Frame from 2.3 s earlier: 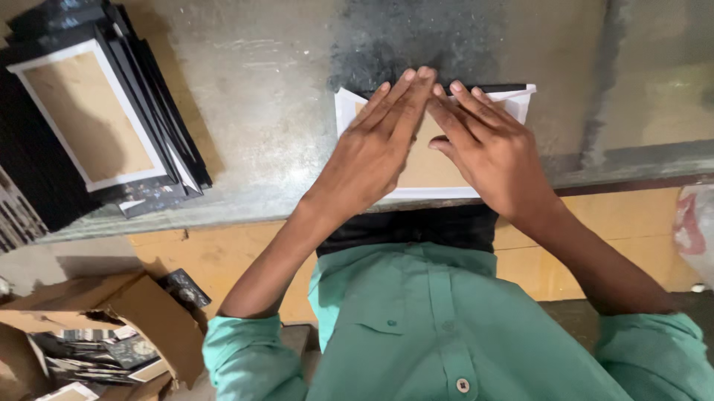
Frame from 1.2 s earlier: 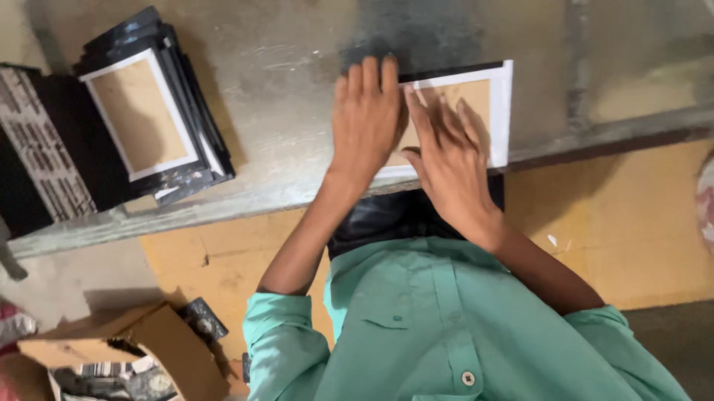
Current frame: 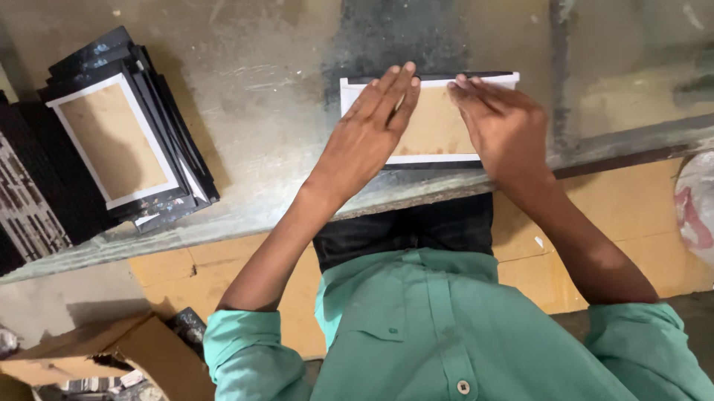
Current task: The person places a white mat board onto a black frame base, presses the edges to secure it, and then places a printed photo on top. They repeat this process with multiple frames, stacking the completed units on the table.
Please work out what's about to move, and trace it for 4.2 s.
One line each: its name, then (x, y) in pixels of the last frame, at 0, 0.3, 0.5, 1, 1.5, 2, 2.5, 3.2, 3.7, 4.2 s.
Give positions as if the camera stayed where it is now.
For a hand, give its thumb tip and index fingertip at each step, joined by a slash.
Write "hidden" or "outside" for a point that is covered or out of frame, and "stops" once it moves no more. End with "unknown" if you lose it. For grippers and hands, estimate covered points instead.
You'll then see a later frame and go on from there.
cardboard cover with black clock-print wrap: (431, 120) (425, 118) (422, 120) (469, 113) (449, 134) (434, 137) (432, 142) (427, 150) (426, 146) (414, 155)
left hand: (386, 124)/(410, 79) (346, 123)/(366, 95) (338, 109)/(339, 68) (404, 152)/(423, 117) (402, 73)/(425, 79) (402, 74)/(414, 64) (395, 86)/(407, 72) (420, 122)/(423, 91) (456, 21)/outside (508, 32)/(528, 4)
right hand: (455, 95)/(452, 78) (442, 132)/(493, 57) (459, 142)/(523, 64) (470, 131)/(549, 67) (503, 53)/(480, 61) (489, 52)/(470, 62) (479, 66)/(466, 58) (430, 140)/(431, 77) (421, 128)/(462, 66) (409, 130)/(520, 50)

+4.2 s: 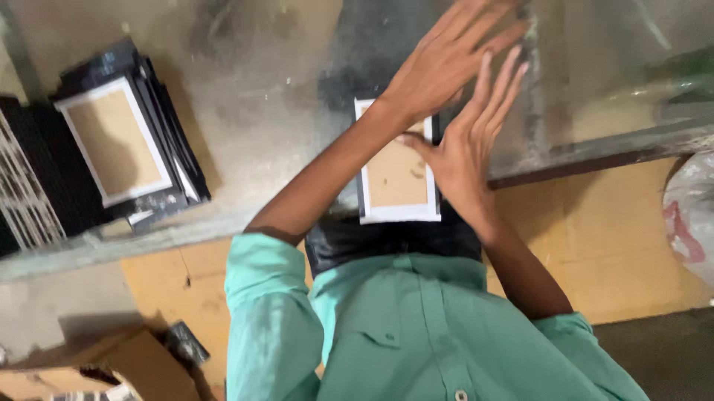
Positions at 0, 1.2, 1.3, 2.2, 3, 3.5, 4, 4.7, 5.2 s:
cardboard cover with black clock-print wrap: (397, 159) (444, 149) (444, 153) (421, 164) (406, 171) (402, 167) (393, 161) (204, 106) (123, 144)
left hand: (480, 46)/(496, 21) (381, 96)/(416, 103) (383, 101)/(417, 113) (408, 112)/(421, 99) (384, 156)/(395, 121) (379, 40)/(382, 34) (468, 60)/(500, 27) (247, 206)/(196, 148) (213, 19)/outside
right hand: (392, 135)/(490, 61) (502, 101)/(478, 120) (497, 100)/(477, 124) (459, 113)/(461, 101) (433, 133)/(433, 123) (407, 173)/(411, 125) (398, 164)/(491, 94) (433, 160)/(514, 113) (416, 163)/(476, 118)

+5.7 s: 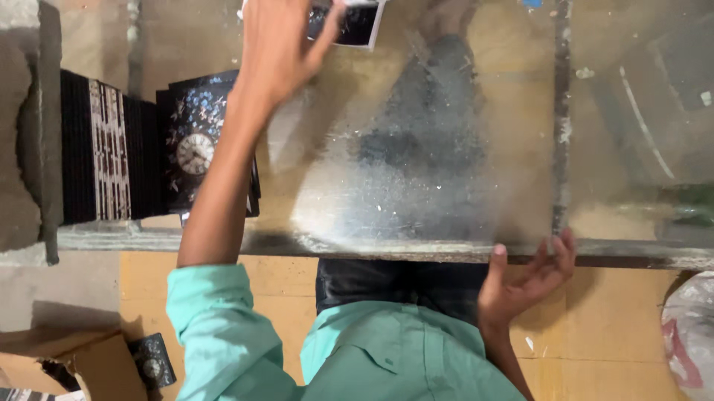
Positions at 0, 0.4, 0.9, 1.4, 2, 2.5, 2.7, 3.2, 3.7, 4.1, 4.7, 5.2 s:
cardboard cover with black clock-print wrap: (324, 17) (404, 191) (435, 203) (433, 195) (446, 184) (448, 225) (458, 213) (456, 218) (444, 213) (436, 214) (439, 209) (461, 196)
left hand: (336, 10)/outside (345, 77)/(353, 88) (394, 187)/(424, 161) (401, 179)/(421, 163) (431, 163)/(416, 167) (420, 224)/(476, 187) (427, 186)/(465, 174) (424, 199)/(448, 182) (409, 204)/(437, 192) (408, 201)/(427, 190) (391, 190)/(388, 164) (435, 190)/(416, 200)
right hand: (500, 243)/(558, 238) (456, 238)/(454, 221) (474, 194)/(475, 169) (434, 205)/(454, 164) (436, 212)/(547, 171) (483, 237)/(483, 218) (491, 210)/(500, 195) (502, 210)/(508, 198) (451, 219)/(468, 181) (440, 226)/(463, 188) (439, 246)/(481, 194) (468, 241)/(557, 189)

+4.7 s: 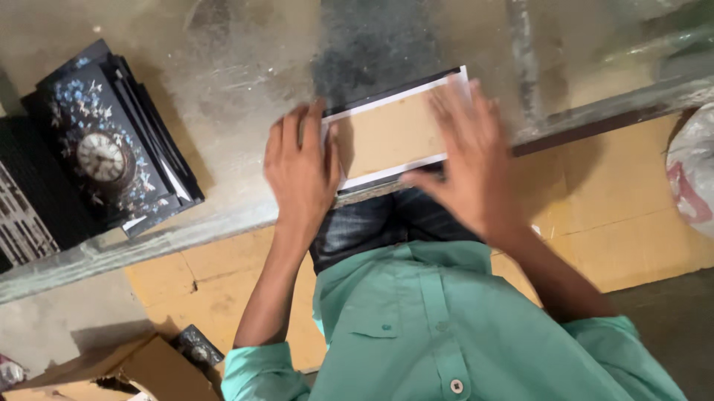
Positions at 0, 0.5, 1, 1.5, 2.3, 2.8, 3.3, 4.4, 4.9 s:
cardboard cover with black clock-print wrap: (393, 134) (409, 111) (416, 123) (406, 134) (404, 124) (396, 122) (391, 119) (388, 118) (399, 114)
left hand: (333, 131)/(319, 102) (380, 114)/(366, 131) (386, 125)/(395, 82) (360, 63)/(384, 77) (374, 73)/(376, 33) (383, 100)/(385, 54) (390, 3)/outside (422, 27)/(386, 33) (399, 41)/(377, 38)
right hand: (405, 173)/(433, 100) (428, 160)/(513, 65) (484, 43)/(445, 56) (444, 69)/(427, 73) (421, 69)/(423, 52) (406, 119)/(402, 51) (402, 110)/(414, 58) (385, 160)/(467, 68) (400, 148)/(495, 66)

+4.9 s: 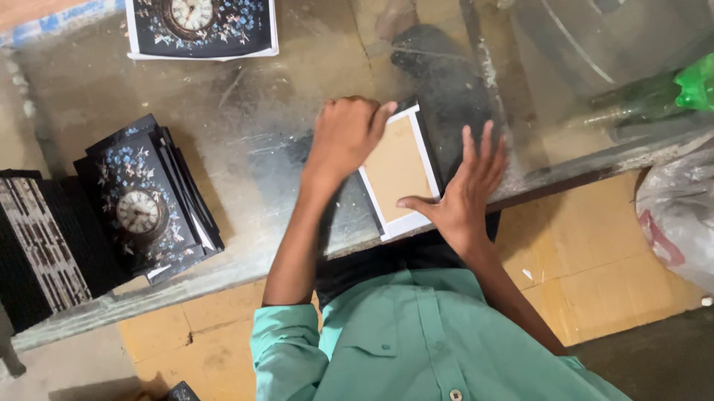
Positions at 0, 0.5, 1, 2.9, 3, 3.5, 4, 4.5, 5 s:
cardboard cover with black clock-print wrap: (395, 170) (422, 186) (400, 188) (377, 193) (380, 190) (375, 201) (21, 256) (91, 247) (119, 220)
left hand: (392, 112)/(374, 110) (377, 220)/(377, 185) (354, 151)/(367, 148) (408, 113)/(412, 84) (413, 115)/(430, 80) (401, 105)/(384, 90) (156, 237)/(136, 231) (170, 242)/(139, 218) (104, 252)/(71, 242)
right hand: (397, 199)/(473, 131) (446, 168)/(451, 149) (438, 134)/(423, 146) (393, 200)/(395, 165) (393, 201)/(409, 153) (384, 217)/(445, 129) (409, 163)/(465, 119) (409, 170)/(434, 136) (407, 171)/(429, 142)

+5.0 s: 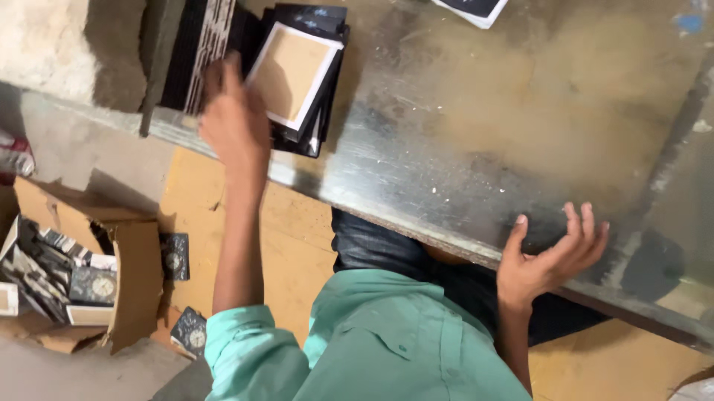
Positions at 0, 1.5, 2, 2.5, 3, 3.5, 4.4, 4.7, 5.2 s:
cardboard cover with black clock-print wrap: (290, 76) (306, 75) stops
cardboard cover with black clock-print wrap: (471, 8) (471, 8) outside outside outside (424, 53) (500, 202) (511, 185) (516, 183)
cardboard cover with black clock-print wrap: hidden hidden hidden hidden (505, 33) outside hidden hidden hidden
left hand: (245, 91)/(230, 64) (497, 77)/(499, 63) (477, 41)/(475, 39) (476, 35)/(462, 30) (494, 8)/(483, 13) (333, 61)/(350, 67) (466, 175)/(510, 157) (489, 165)/(505, 148) (408, 144)/(423, 129)
right hand: (522, 219)/(568, 210) (524, 212)/(545, 198) (508, 199)/(525, 185) (507, 194)/(522, 180) (467, 88)/(513, 45) (495, 24)/(512, 2) (534, 190)/(547, 162) (539, 184)/(544, 164) (540, 197)/(636, 158)

